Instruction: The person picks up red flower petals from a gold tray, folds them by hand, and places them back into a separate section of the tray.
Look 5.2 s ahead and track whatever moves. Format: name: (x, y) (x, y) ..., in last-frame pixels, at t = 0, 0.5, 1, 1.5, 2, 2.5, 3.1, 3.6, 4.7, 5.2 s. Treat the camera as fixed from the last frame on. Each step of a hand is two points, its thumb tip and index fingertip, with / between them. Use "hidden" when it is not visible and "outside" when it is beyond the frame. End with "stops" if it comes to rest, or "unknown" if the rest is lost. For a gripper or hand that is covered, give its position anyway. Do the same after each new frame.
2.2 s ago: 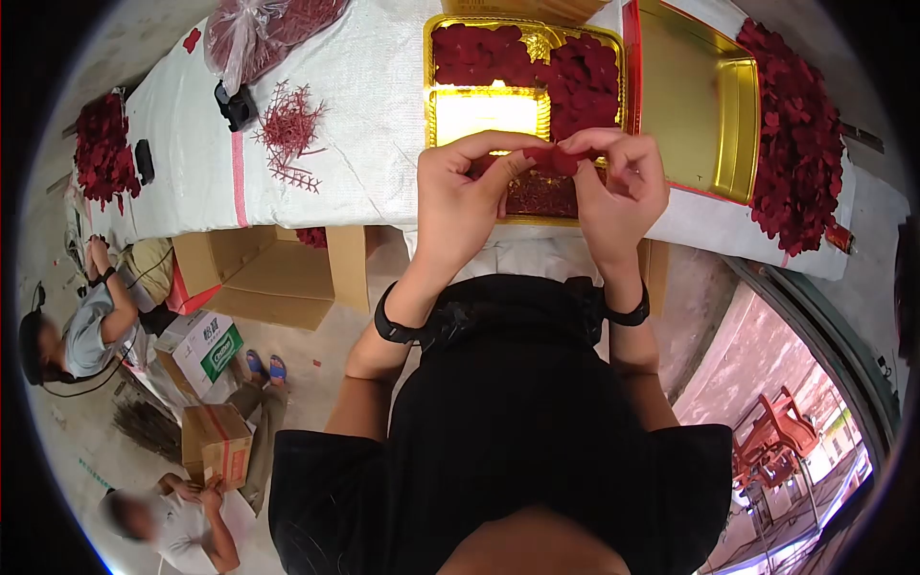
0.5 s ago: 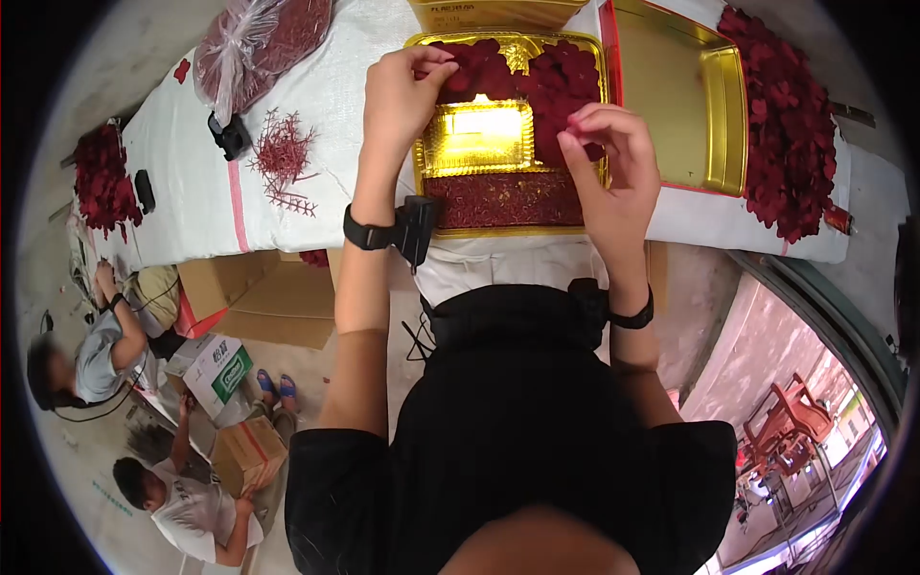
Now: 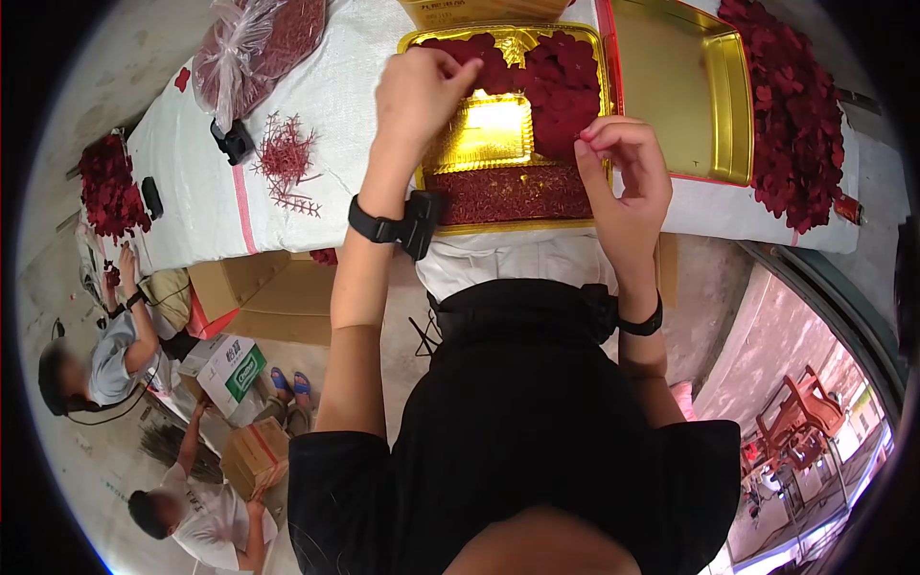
bunch of red fabric petals: hidden (460, 68) (443, 117) (497, 116) (507, 145) (518, 131) (536, 137) (594, 264) (454, 120) (459, 143)
left hand: (477, 68)/(454, 78) (475, 73)/(462, 71) (429, 104)/(425, 109) (487, 136)/(476, 111) (496, 134)/(498, 122) (508, 133)/(504, 125) (519, 157)/(517, 141) (554, 264)/(562, 231) (408, 60)/(462, 72) (407, 107)/(458, 111)
right hand: (583, 147)/(596, 142) (509, 203)/(505, 188) (509, 206)/(507, 196) (542, 155)/(540, 126) (532, 157)/(533, 130) (543, 147)/(560, 118) (542, 154)/(570, 94) (586, 231)/(653, 262) (514, 175)/(524, 147) (485, 181)/(492, 152)

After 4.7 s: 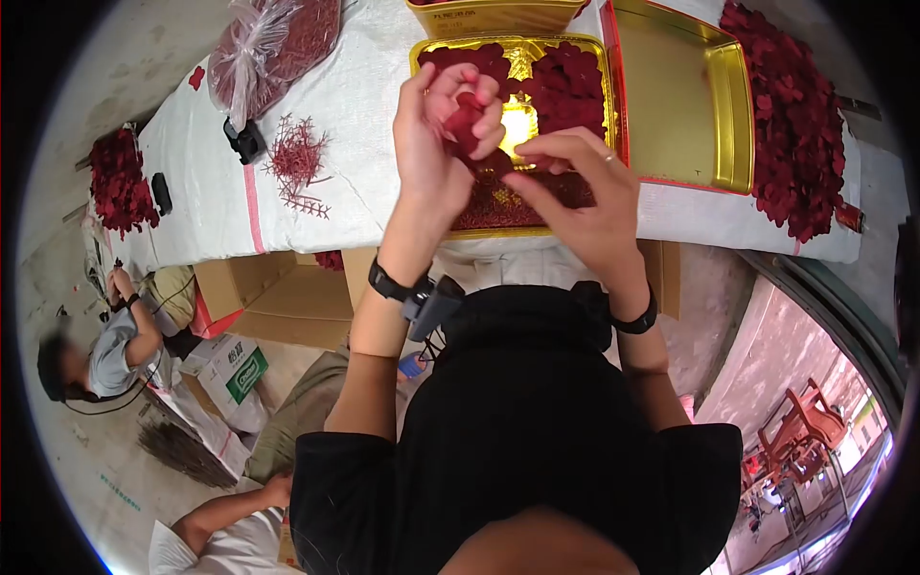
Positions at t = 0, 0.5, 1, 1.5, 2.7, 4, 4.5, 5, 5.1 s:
bunch of red fabric petals: (464, 124) (468, 145) (517, 141) (532, 132) (481, 119) (520, 135) (536, 141) (565, 165) (564, 178)
left hand: (421, 65)/(472, 78) (420, 109)/(468, 114) (448, 105)/(475, 130) (521, 152)/(522, 149) (483, 117)/(479, 131) (511, 144)/(505, 137) (527, 165)/(519, 150) (528, 177)/(530, 161) (524, 183)/(533, 169)
right hand: (520, 177)/(530, 150) (493, 182)/(499, 154) (536, 166)/(544, 139) (550, 172)/(569, 150) (517, 215)/(519, 203) (546, 162)/(551, 137) (537, 169)/(551, 148) (548, 182)/(586, 166) (546, 192)/(602, 174)

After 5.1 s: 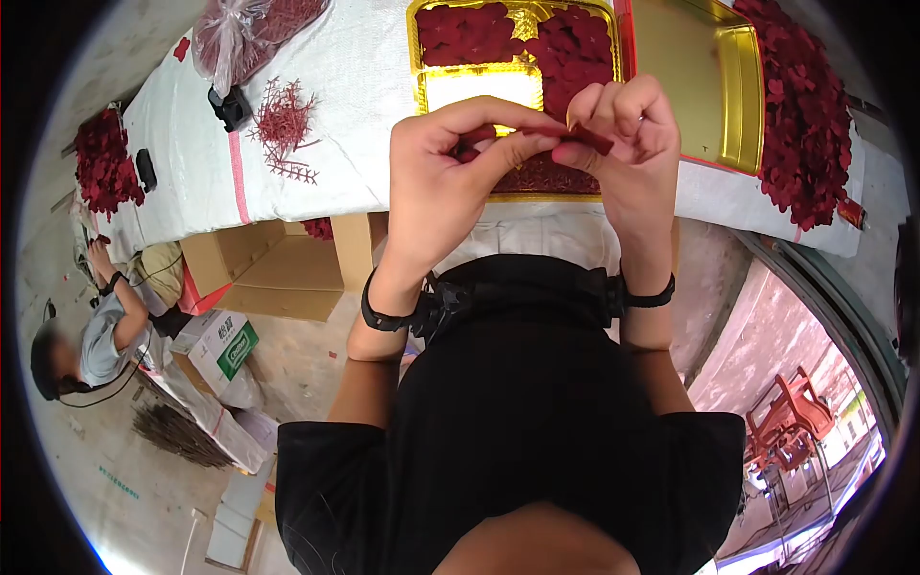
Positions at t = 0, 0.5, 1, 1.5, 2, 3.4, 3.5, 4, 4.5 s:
bunch of red fabric petals: (578, 137) (539, 127) (474, 86) (470, 85) (506, 80) (527, 91) (519, 103) (490, 30) hidden
left hand: (533, 139)/(543, 125) (508, 117)/(512, 107) (466, 81)/(456, 75) (458, 76)/(449, 68) (487, 93)/(479, 75) (496, 104)/(492, 86) (494, 113)/(487, 97) (483, 22)/(475, 26) (462, 15)/(436, 20)
right hand: (557, 151)/(620, 135) (536, 152)/(574, 114) (519, 174)/(523, 168) (527, 175)/(532, 171) (523, 124)/(522, 113) (523, 121)/(577, 118) (519, 125)/(578, 127) (540, 96)/(555, 66) (544, 111)/(546, 96)

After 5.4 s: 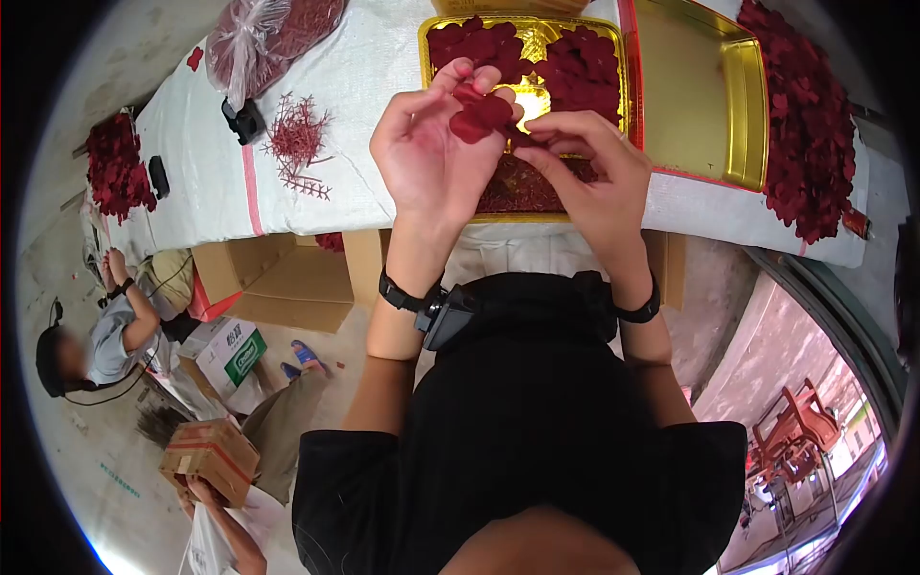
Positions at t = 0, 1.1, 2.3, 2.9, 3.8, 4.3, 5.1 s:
bunch of red fabric petals: (483, 116) (468, 148) (484, 190) (508, 193) (518, 128) (501, 111) (497, 101)
left hand: (430, 83)/(467, 68) (465, 161)/(471, 97) (432, 188)/(439, 126) (483, 118)/(502, 121) (514, 132)/(508, 123) (503, 125)/(497, 116) (500, 119)/(497, 107)
right hand: (526, 157)/(535, 123) (585, 152)/(586, 129) (516, 217)/(531, 139) (531, 194)/(541, 128) (542, 187)/(536, 171) (532, 201)/(536, 195) (569, 167)/(573, 154)

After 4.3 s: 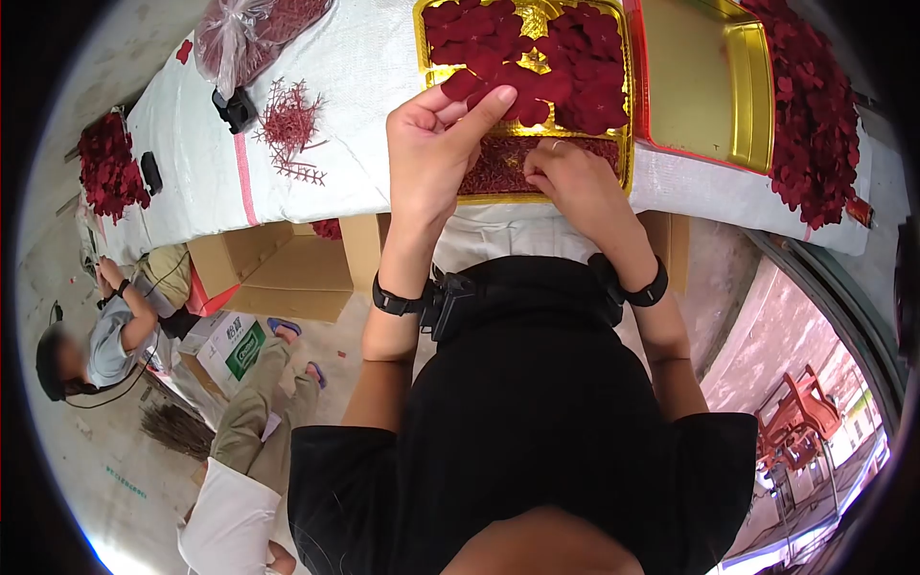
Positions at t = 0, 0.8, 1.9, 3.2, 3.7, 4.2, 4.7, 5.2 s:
bunch of red fabric petals: (503, 83) (499, 73) (530, 107) (591, 249) (487, 107) (487, 100) (512, 108) (524, 115)
left hand: (505, 98)/(499, 89) (503, 92)/(498, 80) (535, 124)/(524, 100) (546, 218)/(572, 216) (487, 119)/(481, 98) (501, 114)/(487, 98) (531, 132)/(510, 112) (536, 145)/(513, 126)
right hand: (535, 181)/(539, 174) (577, 142)/(581, 127) (556, 122)/(585, 90) (622, 266)/(603, 222) (569, 175)/(573, 164) (570, 170)/(567, 156) (553, 131)/(550, 110) (552, 133)/(547, 112)

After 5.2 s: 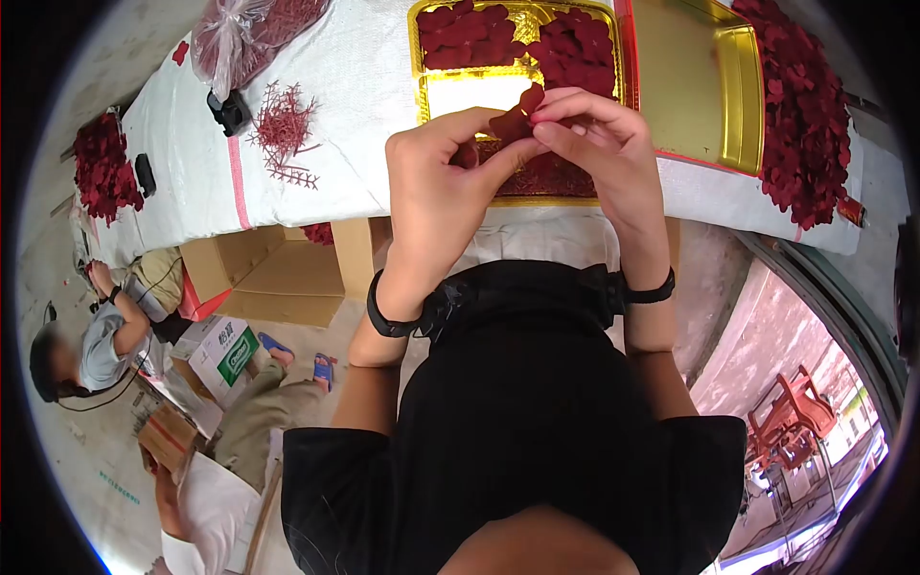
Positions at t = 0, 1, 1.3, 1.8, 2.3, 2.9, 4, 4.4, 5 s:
bunch of red fabric petals: (516, 118) (526, 138) (557, 126) (525, 140) (509, 83) (460, 18) hidden hidden hidden
red fabric flower petal: hidden hidden hidden hidden hidden hidden (491, 79) (554, 71) (453, 79)
left hand: (528, 148)/(505, 129) (503, 154)/(500, 140) (514, 168)/(521, 146) (505, 149)/(513, 129) (490, 84)/(484, 75) outside outside/(520, 8) (480, 42)/(528, 72) (451, 80)/(447, 69)
right hand: (543, 135)/(538, 115) (547, 136)/(605, 147) (570, 137)/(611, 159) (551, 139)/(558, 96) (538, 57)/(549, 30) (515, 34)/(512, 14) (528, 83)/(519, 46) (588, 98)/(588, 84) (484, 189)/(480, 172)

